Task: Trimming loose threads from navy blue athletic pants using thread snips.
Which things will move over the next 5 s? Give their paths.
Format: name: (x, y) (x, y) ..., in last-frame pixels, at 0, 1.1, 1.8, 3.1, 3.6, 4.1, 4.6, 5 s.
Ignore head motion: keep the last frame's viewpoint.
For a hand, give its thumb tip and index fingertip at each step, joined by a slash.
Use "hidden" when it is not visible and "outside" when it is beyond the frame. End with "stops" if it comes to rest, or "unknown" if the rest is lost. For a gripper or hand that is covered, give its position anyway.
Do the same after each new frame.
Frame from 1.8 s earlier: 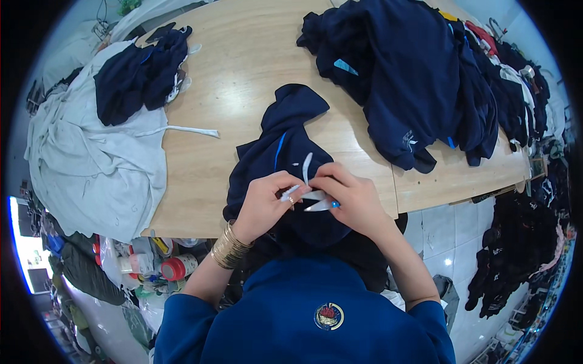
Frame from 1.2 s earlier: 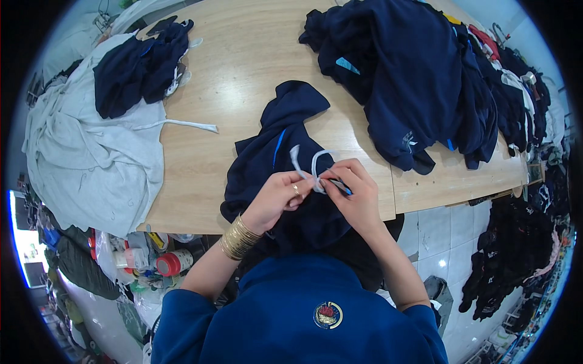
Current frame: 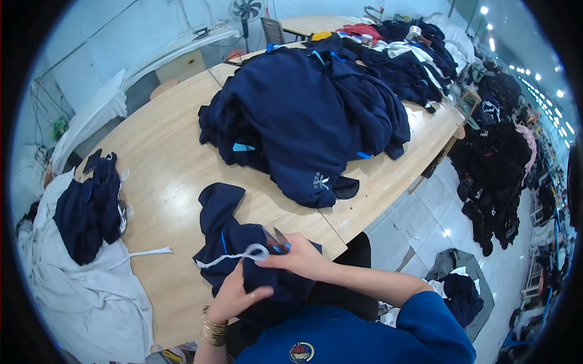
blue thread snips: (279, 243) (271, 198) (271, 198) (371, 195) (277, 208) (271, 225) (323, 222) (279, 238)
navy athletic pants with white drawstring: (248, 250) (321, 126) hidden hidden hidden hidden hidden hidden
navy athletic pants with light blue trim: (291, 123) (291, 123) (291, 123) (211, 193) (175, 238) (180, 248) (191, 250) (191, 248)
left hand: (255, 276)/(248, 254) (143, 269)/(141, 256) (236, 269)/(233, 256) (151, 216)/(140, 204) (198, 289)/(196, 278) (203, 289)/(202, 279) (257, 254)/(255, 239) (255, 243)/(258, 227)
right hand: (260, 263)/(261, 255) (389, 22)/(382, 25) (295, 217)/(290, 206) (379, 184)/(370, 182) (273, 216)/(269, 209) (273, 228)/(276, 223) (326, 226)/(326, 227) (282, 241)/(281, 232)

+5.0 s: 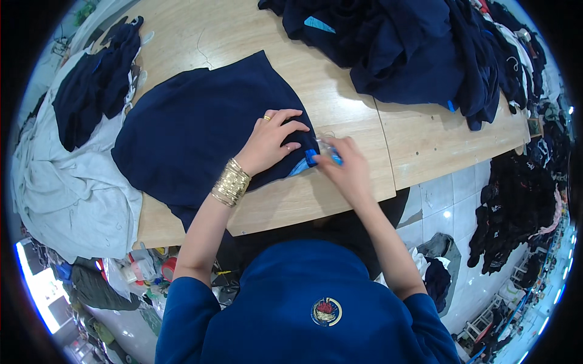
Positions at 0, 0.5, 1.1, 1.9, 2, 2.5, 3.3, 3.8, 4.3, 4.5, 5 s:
blue thread snips: (332, 154) (366, 141) (480, 201) (336, 140) (341, 139) (339, 163) (329, 148) (327, 147) (352, 136) (403, 112) (338, 145)
navy athletic pants with light blue trim: (210, 132) (212, 134) (211, 130) (209, 141) (209, 140) (214, 138) (212, 138) (211, 137) (213, 138) (213, 138) (203, 142)
left hand: (294, 145)/(305, 126) (300, 165)/(302, 133) (302, 149)/(304, 132) (288, 181)/(290, 174) (294, 159)/(295, 148) (316, 152)/(317, 142) (307, 133)/(307, 135) (308, 133)/(307, 134) (321, 140)/(317, 141) (372, 221)/(374, 205) (260, 158)/(264, 149)
right hand: (330, 155)/(332, 144) (352, 147)/(352, 153) (470, 195)/(473, 191) (328, 146)/(332, 142) (331, 143)/(334, 140) (328, 166)/(326, 158) (328, 152)/(340, 151) (324, 152)/(337, 151) (350, 136)/(360, 137) (399, 117)/(404, 119) (326, 149)/(325, 140)

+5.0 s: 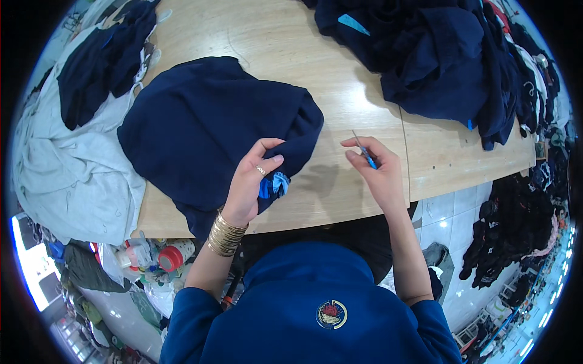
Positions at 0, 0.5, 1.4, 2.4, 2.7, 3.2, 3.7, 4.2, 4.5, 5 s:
blue thread snips: (366, 154) (330, 158) (314, 169) (313, 167) (331, 160) (347, 143) (370, 169) (264, 156) (295, 140) (316, 132)
navy athletic pants with light blue trim: (217, 132) (209, 138) (206, 139) (207, 139) (205, 138) (211, 139) (220, 143) (218, 144) (222, 146) (223, 140)
left hand: (280, 156)/(284, 147) (265, 165)/(273, 145) (265, 165)/(270, 142) (265, 168)/(271, 143) (273, 187)/(278, 160) (260, 200)/(266, 172) (145, 198)/(141, 187) (275, 209)/(278, 201) (279, 214)/(283, 204) (266, 179)/(268, 168)
right hand: (349, 154)/(348, 144) (306, 160)/(306, 150) (303, 175)/(319, 165) (301, 174)/(317, 162) (303, 168)/(313, 168) (325, 149)/(328, 156) (356, 169)/(356, 160) (260, 160)/(273, 155) (283, 146)/(293, 153) (470, 224)/(473, 226)

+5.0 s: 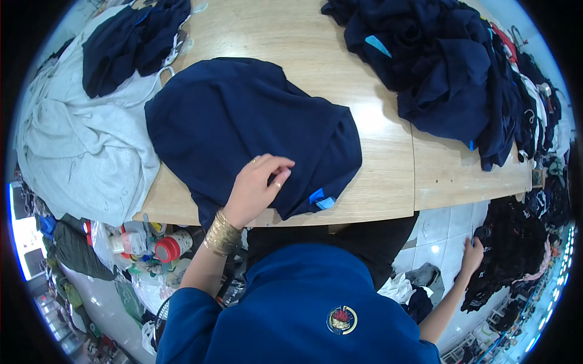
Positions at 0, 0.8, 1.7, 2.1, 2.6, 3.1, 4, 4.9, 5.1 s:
blue thread snips: (335, 137) (364, 130) (355, 180) (371, 158) (335, 170) (331, 174) (448, 167) (527, 54) (480, 113)
navy athletic pants with light blue trim: (251, 132) (251, 129) (240, 141) (238, 144) (239, 145) (243, 144) (357, 168) (394, 90) (392, 97)
left hand: (287, 174)/(290, 164) (304, 153)/(296, 131) (213, 187)/(224, 174) (223, 190)/(221, 175) (259, 197)/(260, 175) (250, 200)/(255, 192) (287, 93)/(286, 90) outside (200, 55)/(221, 28)
right hand: (466, 238)/(468, 241) (362, 130)/(369, 121) (348, 180)/(344, 175) (352, 169)/(350, 160) (327, 175)/(321, 165) (320, 188)/(318, 171) (442, 165)/(443, 158) (497, 39)/(489, 30) (446, 114)/(446, 100)

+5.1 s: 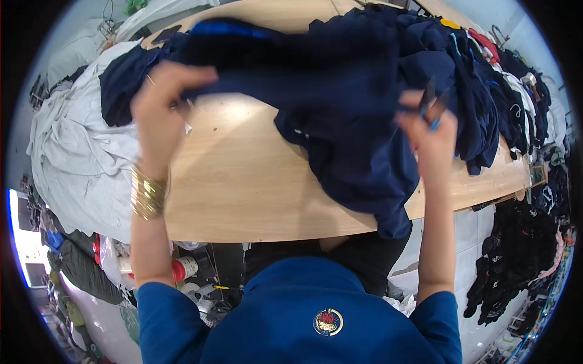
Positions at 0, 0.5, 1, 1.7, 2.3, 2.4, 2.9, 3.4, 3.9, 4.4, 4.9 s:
blue thread snips: (431, 109) (395, 191) (395, 200) (371, 209) (342, 246) (361, 221) (424, 156) (380, 178) (436, 95) (410, 126) (491, 168)
navy athletic pants with light blue trim: (342, 114) (326, 147) (331, 146) (333, 148) (307, 178) (304, 178) (325, 179) (333, 191) (338, 175) (310, 193) (313, 185)
left hand: (195, 98)/(207, 78) (285, 218)/(285, 213) (324, 194)/(326, 196) (266, 181)/(268, 167) (214, 224)/(216, 216) (219, 198)/(219, 186) (337, 153)/(331, 146) (288, 157)/(299, 143) (310, 142)/(322, 151) (359, 127)/(356, 115) (135, 137)/(145, 128)
right hand: (398, 119)/(396, 107) (381, 189)/(381, 184) (376, 196)/(374, 192) (360, 209)/(364, 205) (339, 247)/(334, 239) (354, 223)/(350, 215) (390, 153)/(390, 144) (366, 175)/(371, 158) (393, 112)/(409, 100) (393, 165)/(379, 132) (476, 201)/(491, 176)

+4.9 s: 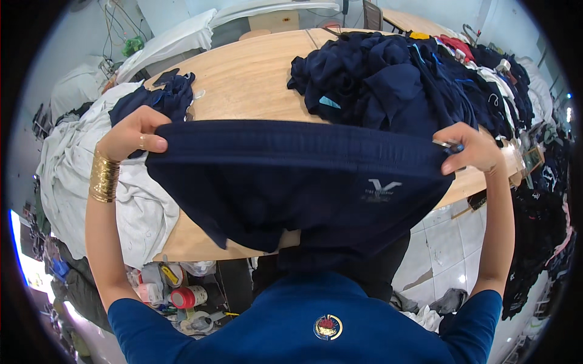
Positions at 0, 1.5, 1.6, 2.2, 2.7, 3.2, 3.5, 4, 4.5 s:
blue thread snips: (450, 147) (379, 182) (386, 187) (356, 224) (354, 226) (360, 221) (362, 226) (369, 209) (353, 217)
navy athletic pants with light blue trim: (301, 187) (301, 199) (304, 199) (307, 197) (307, 198) (307, 195) (308, 196) (304, 198) (304, 199)
left hand: (166, 150)/(171, 148) (322, 209)/(323, 199) (325, 217)/(326, 217) (322, 214)/(324, 214) (321, 215)/(325, 213) (322, 215)/(327, 214) stops
right hand: (441, 176)/(454, 155) (362, 194)/(364, 194) (371, 192)/(372, 193) (354, 227)/(347, 229) (350, 230)/(344, 235) (355, 220)/(345, 225) (343, 219)/(343, 205) (349, 212)/(358, 202) (347, 225)/(357, 211)

